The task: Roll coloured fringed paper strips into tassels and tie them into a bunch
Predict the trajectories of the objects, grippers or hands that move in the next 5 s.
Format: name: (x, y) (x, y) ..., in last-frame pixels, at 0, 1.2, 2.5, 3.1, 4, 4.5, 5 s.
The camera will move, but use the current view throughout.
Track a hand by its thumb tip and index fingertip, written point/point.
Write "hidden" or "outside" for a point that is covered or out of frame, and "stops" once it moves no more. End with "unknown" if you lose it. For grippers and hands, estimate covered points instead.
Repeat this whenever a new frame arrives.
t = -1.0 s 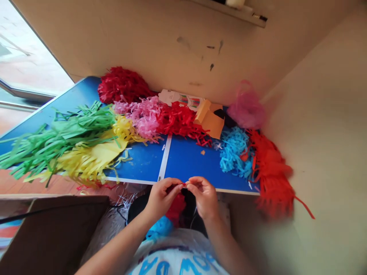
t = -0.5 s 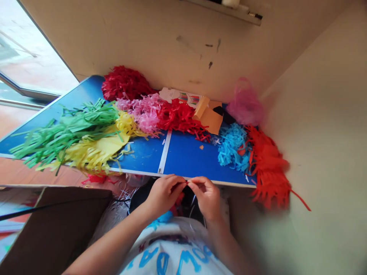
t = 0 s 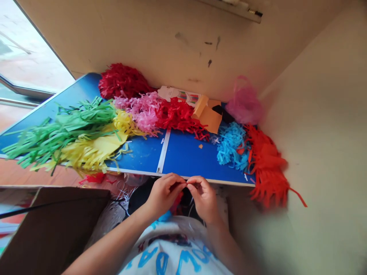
red paper tassel: (178, 200) (177, 193) (181, 200) (178, 203) (173, 210) stops
thin white string: (192, 205) (192, 207) (195, 203) (192, 194) (182, 191) (187, 191) (193, 190)
left hand: (185, 184)/(186, 186) (189, 193)/(188, 186) (183, 189)/(180, 192) (182, 188)/(180, 184) (180, 194)/(176, 190) (169, 160)/(172, 161) (130, 116)/(132, 114)
right hand: (190, 184)/(188, 184) (188, 188)/(188, 190) (195, 194)/(195, 198) (195, 191)/(191, 195) (182, 190)/(179, 190) unknown

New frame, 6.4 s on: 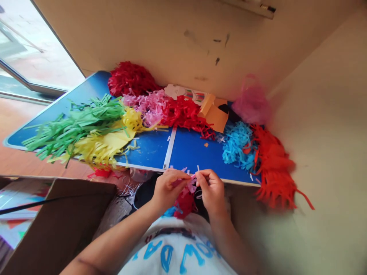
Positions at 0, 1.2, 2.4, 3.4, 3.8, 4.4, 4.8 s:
pink paper tassel: (186, 182) (182, 200) (182, 194) stops
yellow fringed paper strip: (115, 141) (115, 141) (115, 141) (117, 138) (122, 135) (167, 133) (191, 156)
thin white string: (198, 182) (193, 184) (208, 205) stops
left hand: (190, 180)/(190, 181) (186, 178)/(186, 179) (165, 181)/(170, 182) (119, 132)/(120, 133) (115, 130)/(117, 128) (158, 149)/(165, 140) (185, 163)/(192, 159)
right hand: (198, 174)/(196, 179) (193, 183)/(194, 191) unknown

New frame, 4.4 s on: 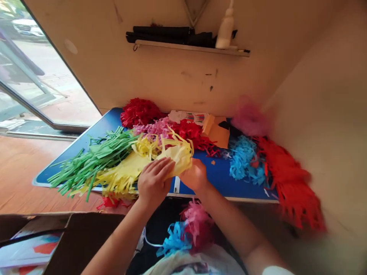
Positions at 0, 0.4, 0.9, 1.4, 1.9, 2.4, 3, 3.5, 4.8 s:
yellow fringed paper strip: (177, 157) (201, 175) (190, 172) (193, 171) (196, 171) (197, 176) (198, 174) (199, 174) (197, 170)
left hand: (170, 172)/(176, 163) (196, 182)/(202, 178) (170, 179)/(173, 172) (194, 182)/(193, 185) (194, 189)/(197, 178) (188, 181)/(190, 180) (189, 171)/(186, 176) (189, 170)/(190, 167) (190, 171)/(188, 173)
right hand: (186, 156)/(171, 153) (222, 178)/(224, 173) (207, 178)/(203, 179) (204, 183)/(201, 181) (209, 183)/(206, 184) (209, 177)/(210, 179) (206, 171)/(209, 174) (210, 168)/(210, 167) (206, 170)/(207, 172)

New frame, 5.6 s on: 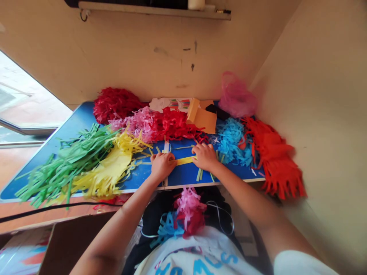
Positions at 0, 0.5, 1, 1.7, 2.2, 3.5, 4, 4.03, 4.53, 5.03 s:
yellow fringed paper strip: (185, 160) (180, 163) (184, 160) (184, 161) (183, 163) (181, 163) (181, 162) (181, 162) (182, 184) (192, 223)
left hand: (176, 161)/(175, 160) (165, 160)/(168, 155) (177, 164)/(181, 162) (176, 163)/(177, 165) (174, 163)/(173, 164) (172, 165)/(173, 167) (173, 164)/(175, 163) (173, 164)/(177, 164) (177, 176)/(182, 177) (185, 204)/(190, 204)
right hand: (194, 157)/(193, 156) (191, 163)/(190, 164) (191, 163)/(189, 162) (193, 161)/(193, 162) (193, 160)/(195, 161) (190, 160)/(191, 162) (190, 159)/(189, 160) (189, 160)/(189, 160) (187, 183)/(188, 185) (192, 205)/(193, 206)

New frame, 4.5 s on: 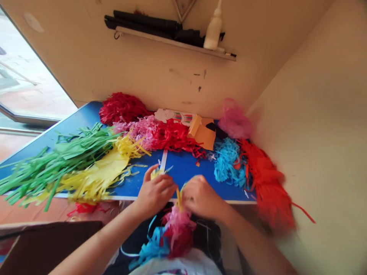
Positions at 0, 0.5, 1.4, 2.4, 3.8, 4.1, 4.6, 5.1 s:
yellow fringed paper strip: (177, 194) (184, 236) (167, 203) (169, 218) (169, 212) (170, 208) (173, 204) (160, 214)
thin white string: (207, 231) (207, 231) (207, 231) hidden hidden hidden (188, 215) (205, 222)
left hand: (174, 185)/(178, 187) (180, 214)/(185, 215) (160, 196)/(160, 198) (174, 206)/(177, 205) (177, 213)/(178, 209) (177, 213)/(177, 211) (177, 213)/(176, 217) (163, 204)/(165, 201)
right hand: (182, 194)/(183, 196) (186, 216)/(187, 219) (212, 158)/(209, 158) (179, 205)/(181, 202) (186, 209)/(183, 208) (186, 209)/(183, 209) (189, 211)/(186, 210) (205, 220)/(203, 224)

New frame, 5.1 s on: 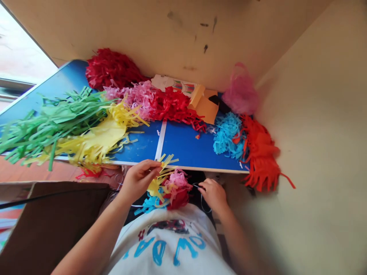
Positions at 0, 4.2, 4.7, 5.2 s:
yellow fringed paper strip: (159, 178) (164, 184) stops
green fringed paper strip: (57, 117) (57, 117) (51, 114) outside
left hand: (161, 170)/(163, 168) (55, 119)/(66, 116) (53, 115)/(56, 116) outside

